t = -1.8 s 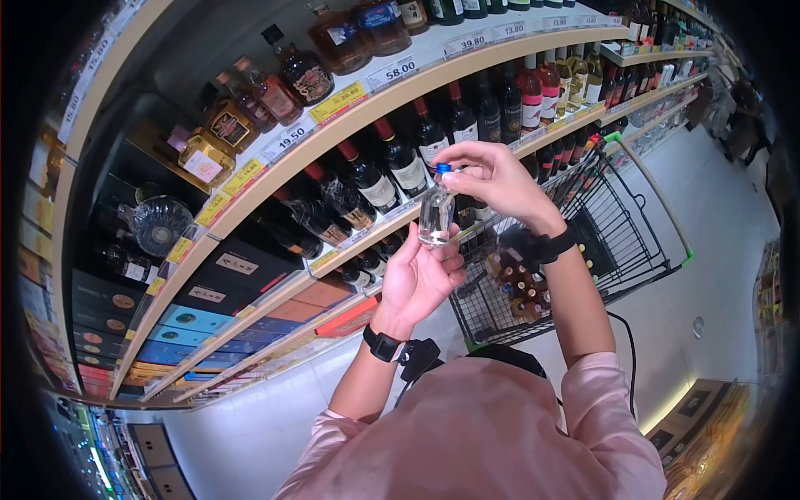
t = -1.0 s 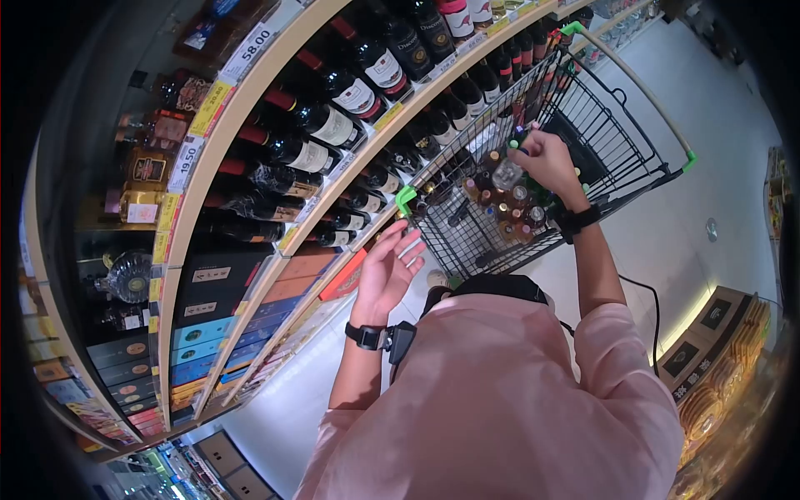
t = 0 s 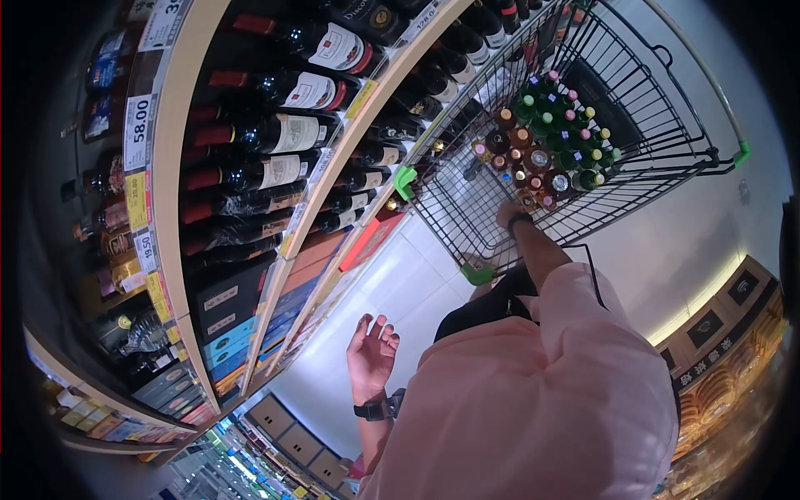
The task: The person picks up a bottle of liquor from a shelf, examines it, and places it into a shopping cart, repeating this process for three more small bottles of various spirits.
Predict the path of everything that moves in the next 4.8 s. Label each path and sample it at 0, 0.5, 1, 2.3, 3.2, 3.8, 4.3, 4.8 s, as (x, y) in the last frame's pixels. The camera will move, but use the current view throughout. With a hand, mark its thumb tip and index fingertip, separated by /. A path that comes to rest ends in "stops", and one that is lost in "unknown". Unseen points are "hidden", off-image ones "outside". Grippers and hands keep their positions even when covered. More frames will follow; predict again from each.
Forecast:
small clear bottle with blue cap: (500, 214) (499, 201) (508, 198) hidden hidden hidden hidden hidden
left hand: (362, 323)/(370, 319) (366, 322)/(372, 318) (364, 320)/(370, 315) (287, 316)/(287, 316) (266, 357)/(267, 353) (269, 368)/(271, 365) (269, 373)/(271, 372) (259, 384)/(261, 383)
right hand: (499, 214)/(503, 214) (498, 203)/(504, 201) (493, 203)/(498, 200) (508, 203)/(506, 210) (45, 226)/(46, 214) unknown

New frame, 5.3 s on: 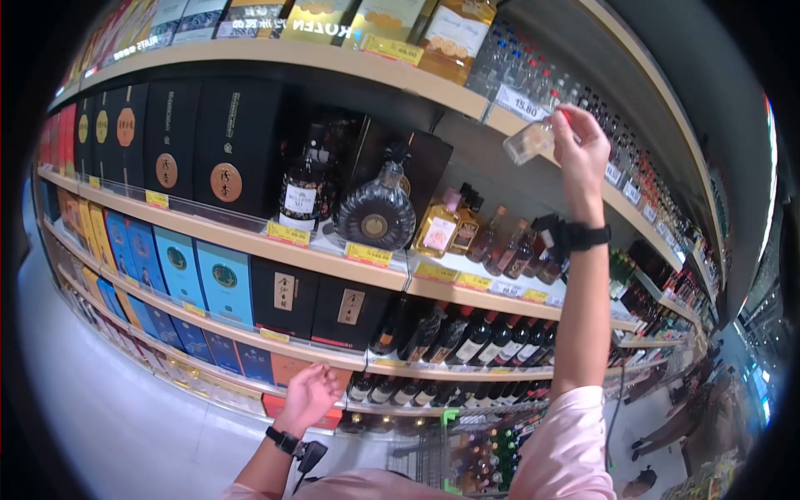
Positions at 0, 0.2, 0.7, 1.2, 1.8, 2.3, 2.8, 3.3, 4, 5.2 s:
small clear bottle with red cap: (530, 141) (481, 245) (439, 319) (442, 325) (453, 338) (474, 343) (499, 385) (511, 438) (488, 471) (441, 481)
left hand: (318, 367)/(324, 368) (351, 355)/(358, 356) (417, 327)/(424, 319) (428, 337)/(431, 324) (439, 349)/(446, 343) (458, 352)/(477, 354) (499, 391)/(499, 390) (479, 420)/(478, 416) (491, 433)/(489, 431) (483, 442)/(482, 442)
right hand: (557, 115)/(556, 110) (504, 214)/(504, 207) (453, 288)/(451, 281) (455, 300)/(454, 289) (465, 310)/(466, 306) (489, 318)/(484, 309) (520, 366)/(515, 368) (528, 433)/(528, 438) (500, 471)/(500, 472) (449, 480)/(445, 482)

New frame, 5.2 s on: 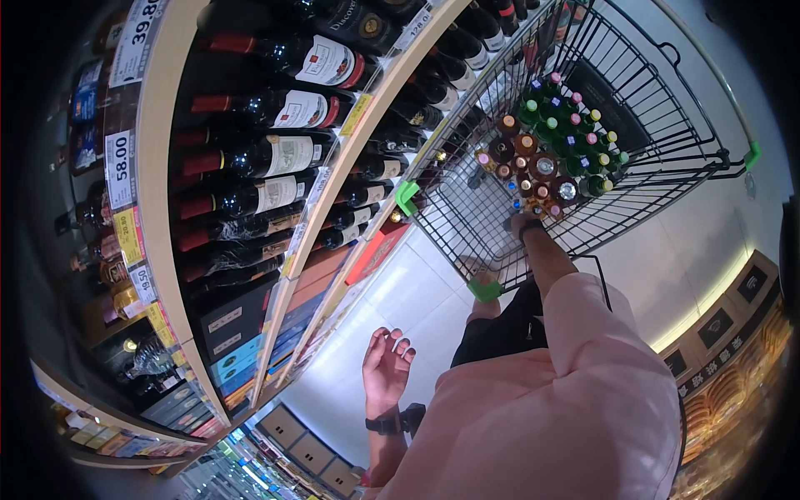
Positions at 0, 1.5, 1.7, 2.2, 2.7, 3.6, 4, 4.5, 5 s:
left hand: (380, 339)/(385, 331) (313, 325)/(310, 321) (296, 325)/(301, 324) (296, 326)/(295, 321) (297, 340)/(293, 336) (278, 365)/(275, 363) (261, 371)/(258, 370) (258, 373)/(255, 371) (255, 381)/(253, 378)
right hand: (515, 223)/(517, 222) (510, 208)/(507, 215) (508, 212)/(504, 219) (487, 238)/(484, 238) (375, 205)/(378, 214) unknown

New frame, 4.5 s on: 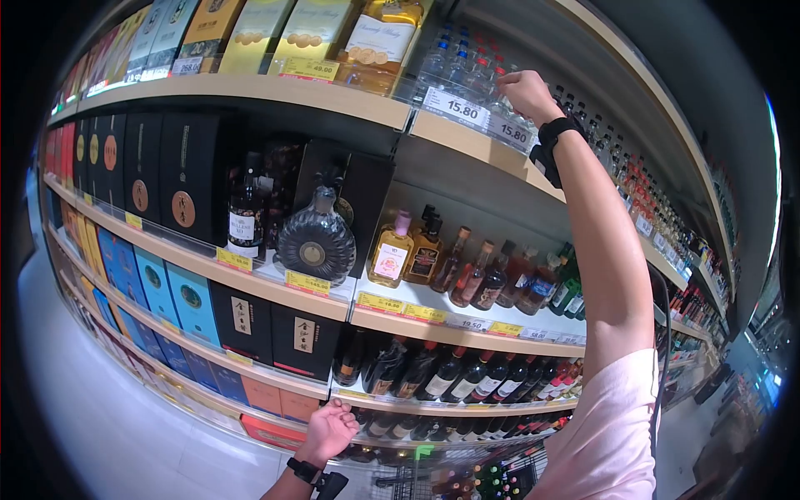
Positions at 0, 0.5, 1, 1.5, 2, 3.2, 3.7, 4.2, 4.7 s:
small clear bottle with red cap: (495, 97) (503, 101) (534, 82) (568, 164) (501, 267) (497, 382) (531, 405) (541, 413) (543, 421)
left hand: (341, 409)/(336, 404) (339, 410)/(335, 405) (353, 405)/(350, 402) (398, 401)/(401, 392) (405, 329)/(413, 326) (483, 384)/(501, 390) (518, 408)/(531, 412) (544, 430)/(540, 420) (544, 444)/(547, 415)
right hand: (507, 91)/(497, 83) (504, 92)/(499, 89) (558, 57)/(558, 62) (591, 124)/(588, 133) (539, 239)/(526, 227) (526, 362)/(518, 353) (562, 391)/(559, 382) (564, 397)/(562, 394) (563, 404)/(560, 401)

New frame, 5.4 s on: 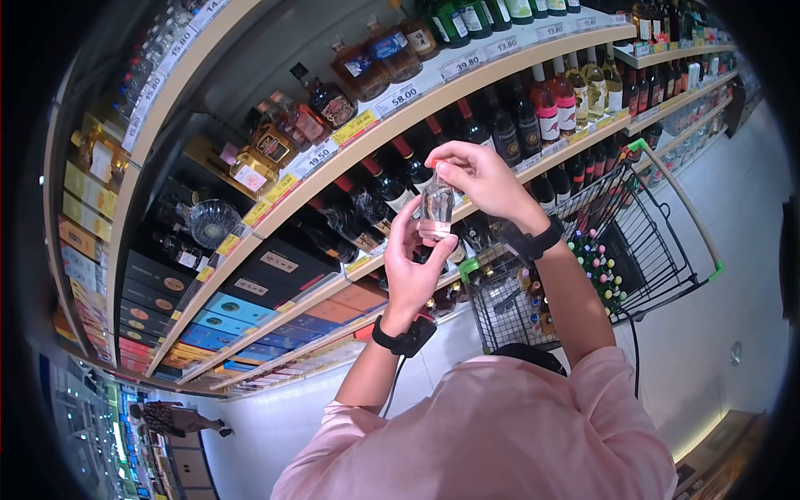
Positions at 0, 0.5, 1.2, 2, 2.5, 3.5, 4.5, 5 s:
small clear bottle with red cap: (436, 205) (443, 216) (514, 280) (544, 309) (527, 310) (528, 295) hidden hidden
left hand: (452, 239)/(419, 199) (456, 247)/(425, 205) (501, 310)/(495, 282) (461, 330)/(459, 332) (455, 320)/(456, 322) (468, 322)/(468, 324) (421, 301)/(428, 304) (375, 311)/(378, 309)
right hand: (437, 166)/(429, 164) (445, 175)/(436, 179) (523, 260)/(525, 264) (546, 315)/(551, 312) (523, 305)/(526, 304) (521, 294)/(519, 297) (518, 313)/(519, 313) (502, 305)/(503, 301)

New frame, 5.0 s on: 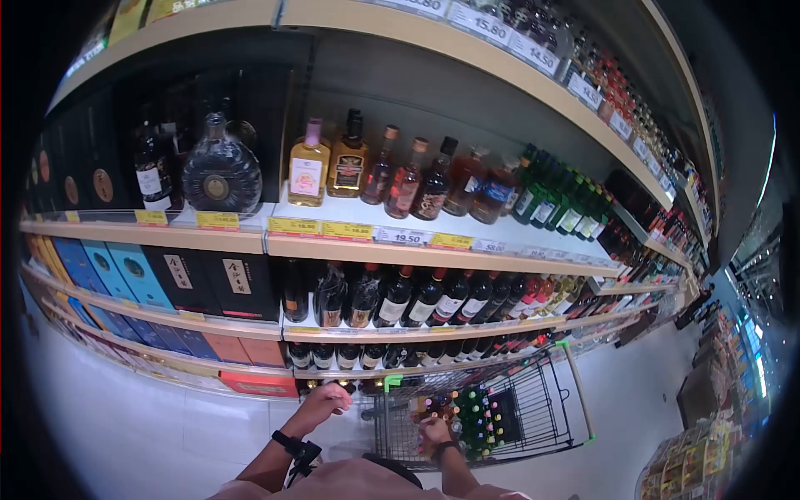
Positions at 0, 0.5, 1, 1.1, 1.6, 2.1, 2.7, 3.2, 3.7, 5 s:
small clear bottle with white label: hidden hidden hidden hidden hidden outside outside (415, 86) (328, 319) (366, 386)
left hand: (346, 402)/(348, 400) (301, 388)/(301, 386) (267, 372)/(273, 375) (262, 376)/(268, 379) (273, 384)/(280, 389) (261, 383)/(264, 389) (264, 391)/(267, 396) (281, 351)/(294, 349) (309, 334)/(322, 324) (339, 395)/(352, 392)
right hand: (421, 425)/(421, 423) (431, 377)/(431, 377) (470, 251)/(476, 235) (477, 201)/(483, 189) outside outside outside (434, 31)/(441, 30) (328, 287)/(338, 278) (383, 359)/(382, 346)

